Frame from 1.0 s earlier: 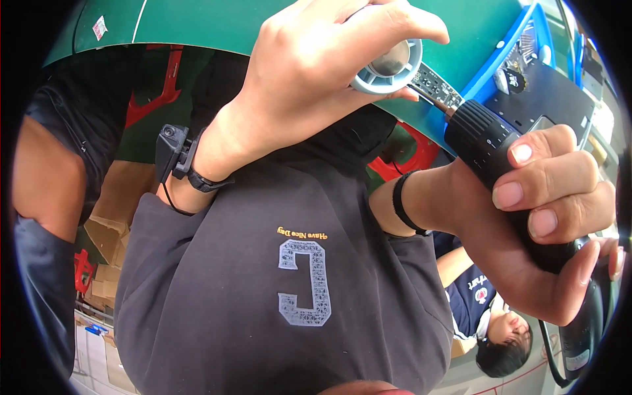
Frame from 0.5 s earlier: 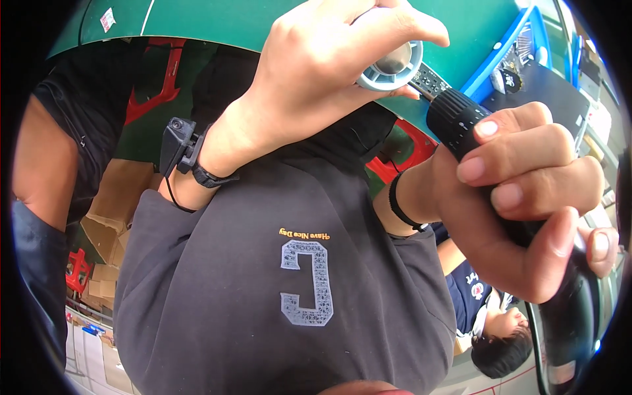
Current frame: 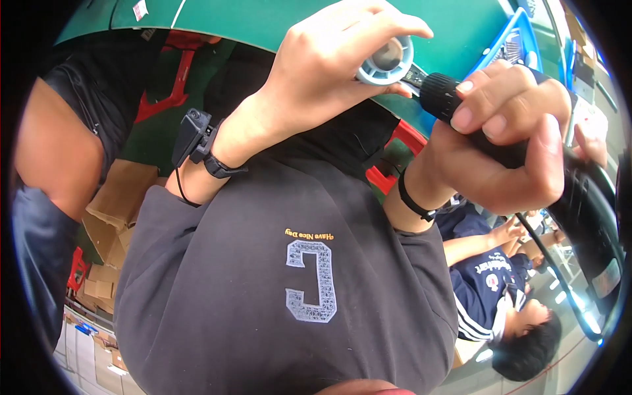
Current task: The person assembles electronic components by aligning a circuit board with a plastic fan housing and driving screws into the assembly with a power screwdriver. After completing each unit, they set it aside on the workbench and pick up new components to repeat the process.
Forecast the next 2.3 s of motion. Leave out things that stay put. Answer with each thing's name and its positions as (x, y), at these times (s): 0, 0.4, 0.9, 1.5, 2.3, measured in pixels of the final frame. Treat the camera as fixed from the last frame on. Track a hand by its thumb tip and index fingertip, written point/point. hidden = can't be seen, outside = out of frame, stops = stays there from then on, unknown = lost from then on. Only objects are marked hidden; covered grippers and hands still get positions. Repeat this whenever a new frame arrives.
light blue fan housing with circuit board: (397, 67) (410, 83) (382, 32) outside outside
black power screwdriver: (504, 138) (487, 217) (492, 240) (462, 210) (471, 205)
left hand: (410, 49)/(442, 43) (391, 93)/(406, 86) (375, 30)/(402, 0) unknown
right hand: (555, 168)/(559, 131) (526, 281)/(537, 262) (463, 216)/(492, 205) (429, 181)/(457, 177) (429, 171)/(459, 164)

